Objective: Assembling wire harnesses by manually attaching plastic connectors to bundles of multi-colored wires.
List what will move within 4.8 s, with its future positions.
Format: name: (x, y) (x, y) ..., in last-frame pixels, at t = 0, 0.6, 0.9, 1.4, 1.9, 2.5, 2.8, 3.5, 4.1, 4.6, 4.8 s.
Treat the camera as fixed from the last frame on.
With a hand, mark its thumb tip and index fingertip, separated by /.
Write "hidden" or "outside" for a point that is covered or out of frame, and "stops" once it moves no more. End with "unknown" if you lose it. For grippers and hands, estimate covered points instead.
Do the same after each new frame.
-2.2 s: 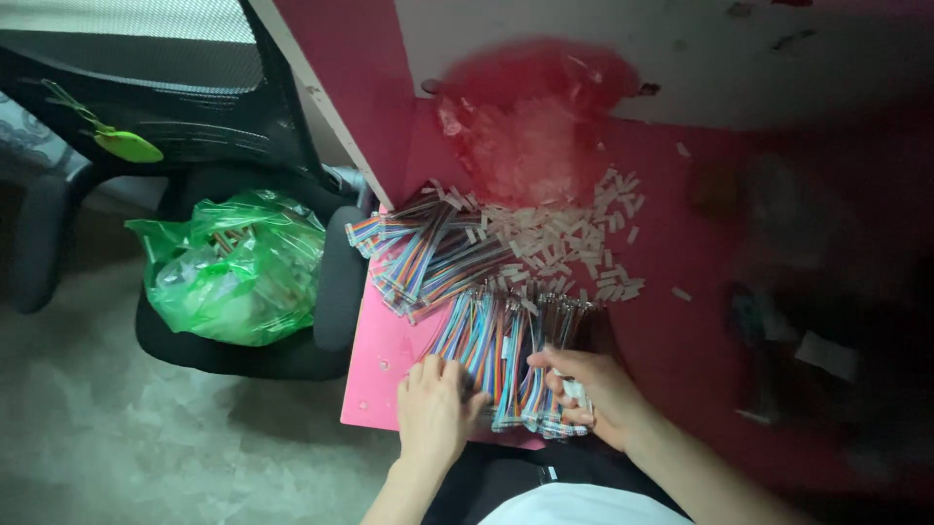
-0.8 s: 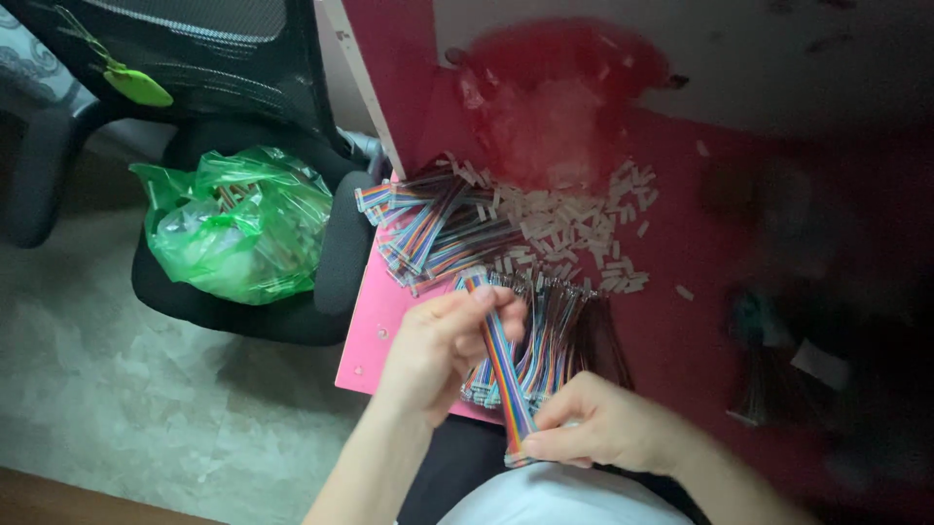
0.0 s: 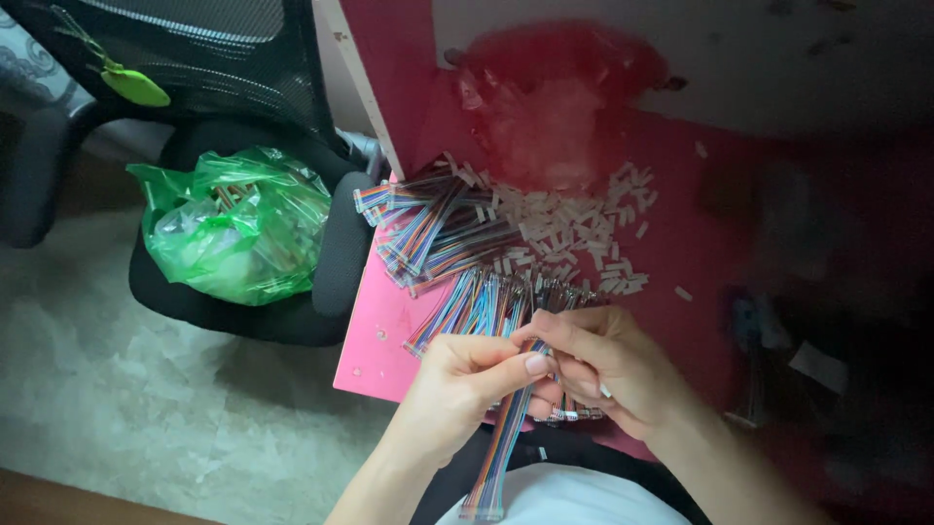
rainbow ribbon cable: (504, 430) (476, 415) (486, 436) (484, 430) (462, 436) (457, 431) (457, 433) (453, 432) (450, 425) (460, 427) (468, 425)
handful of white plastic connectors: (603, 389) (586, 365) (578, 381) (608, 412) (592, 371) (598, 367) (601, 367) (603, 369) (607, 366) (594, 370) (594, 365)
left hand: (538, 361)/(551, 379) (514, 359)/(531, 361) (529, 390)/(546, 400) (529, 384)/(544, 394) (525, 408)/(530, 422) (521, 398)/(523, 415) (528, 397)/(523, 416) (528, 403)/(520, 423) (527, 394)/(519, 415) (534, 388)/(526, 407) (531, 382)/(532, 404)
right hand: (550, 320)/(524, 349) (569, 336)/(535, 327) (549, 343)/(530, 339) (552, 364)/(527, 373) (562, 384)/(541, 379) (560, 380)/(538, 371) (562, 380)/(540, 375) (565, 385)/(542, 379) (560, 384)/(541, 377) (544, 383)/(532, 372) (547, 379)/(535, 372)

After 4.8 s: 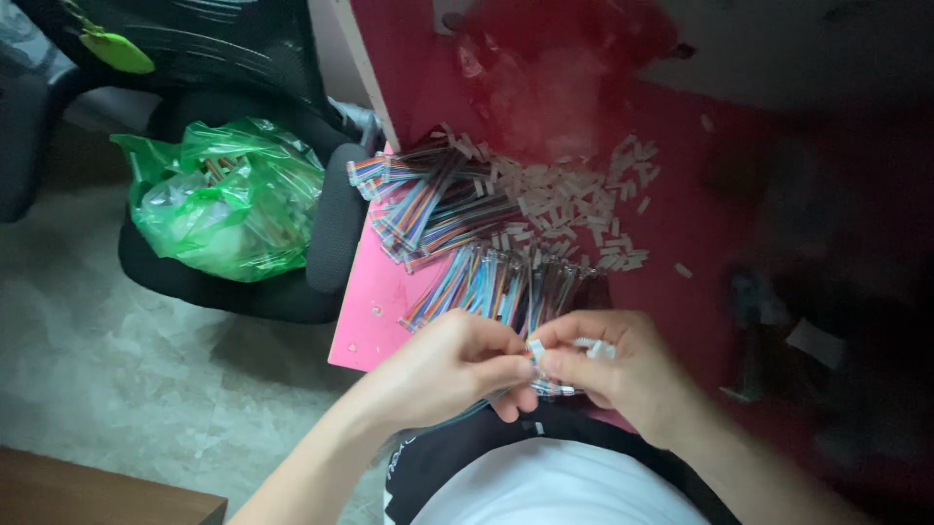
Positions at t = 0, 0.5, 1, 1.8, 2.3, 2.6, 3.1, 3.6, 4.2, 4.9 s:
rainbow ribbon cable: (467, 408) (514, 355) (514, 347) (452, 222) (452, 222) (452, 222) hidden hidden hidden hidden
rainbow ribbon cable: hidden hidden hidden hidden (547, 316) (541, 298) (468, 311) (464, 367) (492, 421) (470, 432)
handful of white plastic connectors: (595, 349) (584, 345) (584, 344) (623, 332) (567, 412) (547, 373) hidden hidden hidden (571, 351)
left hand: (531, 366)/(532, 388) (526, 355)/(517, 378) (520, 360)/(499, 376) (484, 349)/(457, 338) (506, 362)/(497, 355) (504, 371)/(507, 361) (481, 344)/(503, 332) (439, 293)/(463, 283) (519, 362)/(537, 368) (511, 376)/(527, 380)
right hand: (547, 363)/(535, 355) (537, 354)/(525, 347) (538, 346)/(527, 337) (599, 287)/(579, 278) (509, 349)/(514, 380) (507, 383)/(499, 392) (504, 397)/(505, 408) (515, 417)/(494, 405) (523, 318)/(503, 335) (553, 317)/(534, 326)

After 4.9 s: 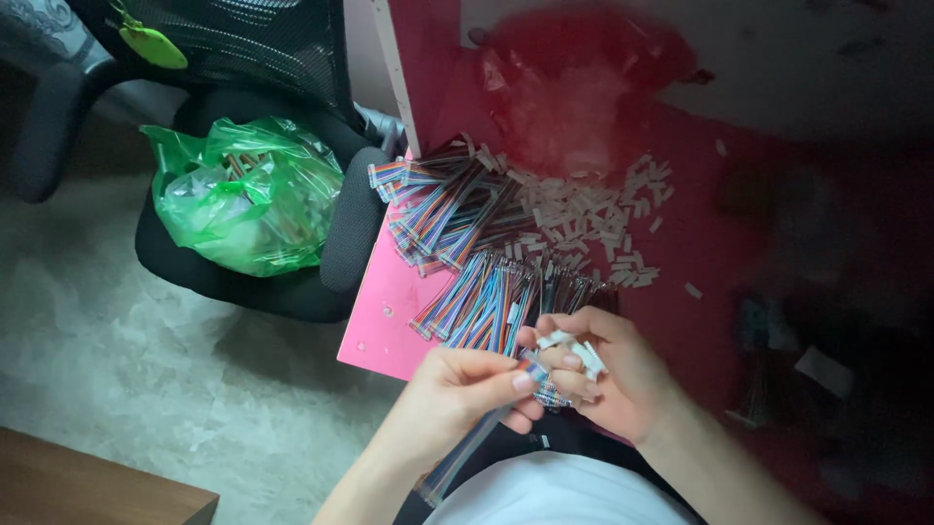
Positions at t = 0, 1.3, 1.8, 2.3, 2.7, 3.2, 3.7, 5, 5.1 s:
rainbow ribbon cable: (479, 430) (461, 421) (456, 421) (455, 421) (451, 421) (451, 421) (451, 431) (524, 356) (525, 358)
handful of white plastic connectors: (581, 354) hidden (595, 355) (600, 359) (595, 355) (592, 353) (591, 361) (593, 342) (593, 349)
left hand: (522, 376)/(537, 381) (523, 386)/(529, 402) (523, 387)/(523, 403) (525, 394)/(526, 411) (527, 389)/(523, 405) (526, 395)/(524, 406) (532, 378)/(527, 396) (535, 362)/(537, 389) (532, 369)/(516, 393)
right hand: (564, 320)/(545, 329) (566, 367)/(541, 364) (563, 371)/(535, 368) (565, 380)/(543, 376) (553, 369)/(539, 370) (553, 371)/(538, 369) (542, 373)/(538, 369) (554, 351)/(545, 348) (550, 355)/(540, 351)

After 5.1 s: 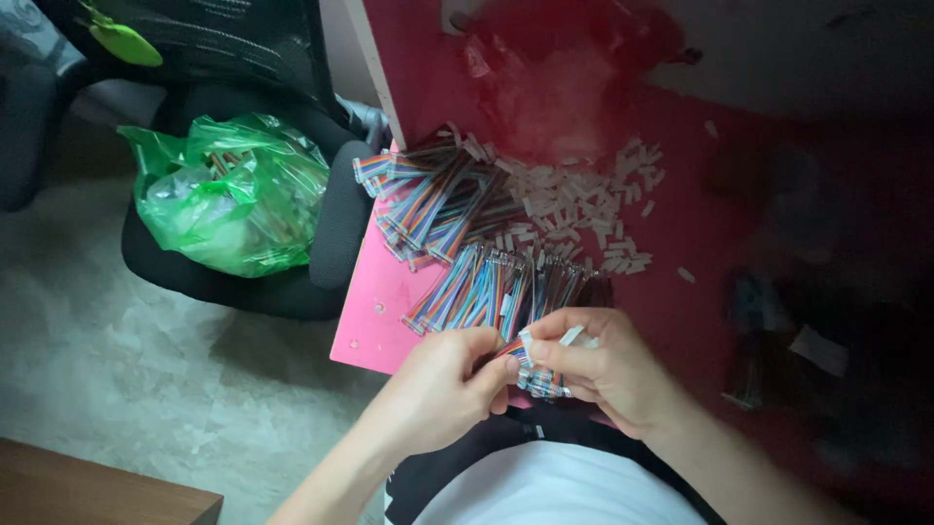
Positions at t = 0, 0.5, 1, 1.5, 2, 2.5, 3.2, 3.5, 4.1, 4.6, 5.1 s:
rainbow ribbon cable: (508, 351) (445, 305) (474, 197) stops
rainbow ribbon cable: hidden hidden hidden hidden (497, 320) (484, 278) (470, 293) (469, 301) (463, 320) (486, 408) (495, 403)
handful of white plastic connectors: (579, 338) (611, 294) (595, 337) (584, 342) (571, 348) (558, 354) hidden hidden hidden hidden (580, 315)
left hand: (517, 362)/(503, 386) (457, 312)/(434, 329) (490, 386)/(471, 377) (480, 391)/(473, 386) (479, 340)/(467, 346) (500, 334)/(499, 329) (498, 319)/(505, 300) (486, 318)/(499, 305) (449, 278)/(473, 283) (522, 351)/(530, 363) (518, 342)/(535, 354)
right hand: (537, 347)/(526, 343) (578, 298)/(573, 292) (572, 315)/(550, 317) (529, 334)/(514, 354) (509, 348)/(501, 363) (526, 346)/(528, 362) (516, 367)/(509, 391) (518, 364)/(499, 385) (507, 390)/(490, 409) (536, 310)/(508, 323) (528, 301)/(509, 319)

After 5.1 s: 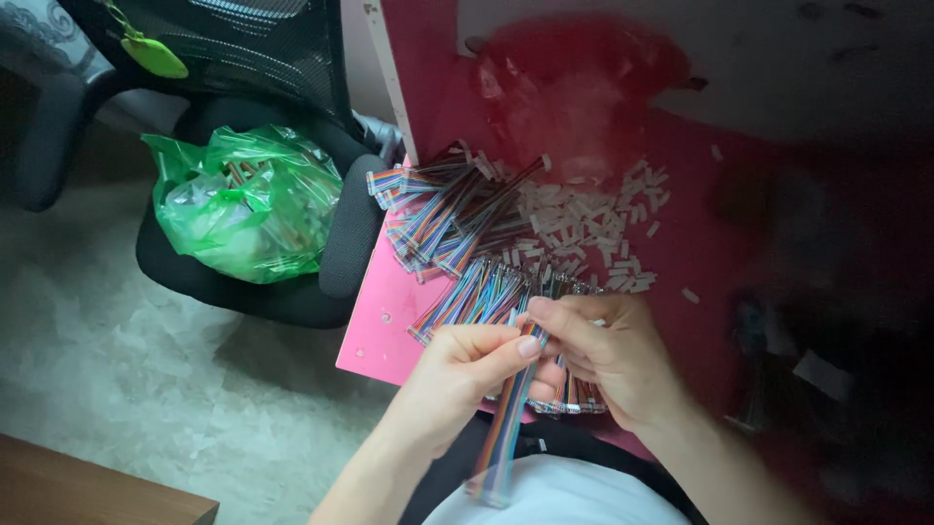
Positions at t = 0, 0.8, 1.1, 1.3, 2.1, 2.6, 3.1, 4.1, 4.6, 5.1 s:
rainbow ribbon cable: (509, 405) (469, 422) (462, 416) (449, 420) (448, 414) (443, 416) (449, 420) (514, 368) (480, 311) (471, 177)
handful of white plastic connectors: (597, 322) (582, 350) (576, 360) (593, 360) (597, 357) (599, 356) (592, 356) (584, 359) hidden hidden
left hand: (535, 346)/(551, 359) (521, 375)/(534, 388) (521, 381)/(533, 390) (513, 389)/(519, 405) (516, 387)/(522, 404) (514, 385)/(512, 402) (522, 390)/(518, 406) (517, 375)/(509, 396) (472, 316)/(461, 325) (451, 375)/(422, 362)
right hand: (546, 306)/(525, 324) (539, 349)/(514, 355) (540, 373)/(513, 367) (548, 372)/(534, 373) (559, 371)/(540, 366) (554, 368)/(535, 368) (546, 369)/(535, 369) (534, 368)/(524, 363) (573, 304)/(562, 305) (576, 294)/(562, 309)

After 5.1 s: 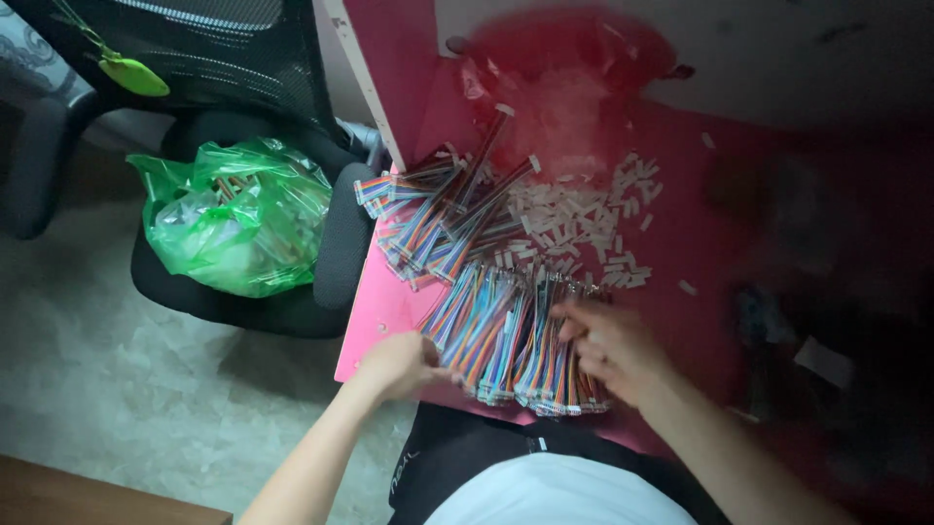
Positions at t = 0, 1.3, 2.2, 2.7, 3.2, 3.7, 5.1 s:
rainbow ribbon cable: hidden (481, 362) (490, 422) (486, 418) (499, 430) (460, 422) (446, 438)
handful of white plastic connectors: hidden (568, 411) (587, 337) (600, 342) (587, 340) (542, 359) (585, 399)
left hand: (452, 386)/(422, 375) (467, 304)/(489, 312) (521, 368)/(534, 375) (516, 363)/(532, 365) (524, 366)/(539, 385) (494, 361)/(510, 372) (509, 403)/(515, 421)
right hand: (573, 303)/(560, 318) (517, 435)/(498, 439) (536, 321)/(499, 350) (548, 323)/(522, 354) (529, 329)/(508, 347) (551, 340)/(515, 327) (550, 389)/(531, 384)

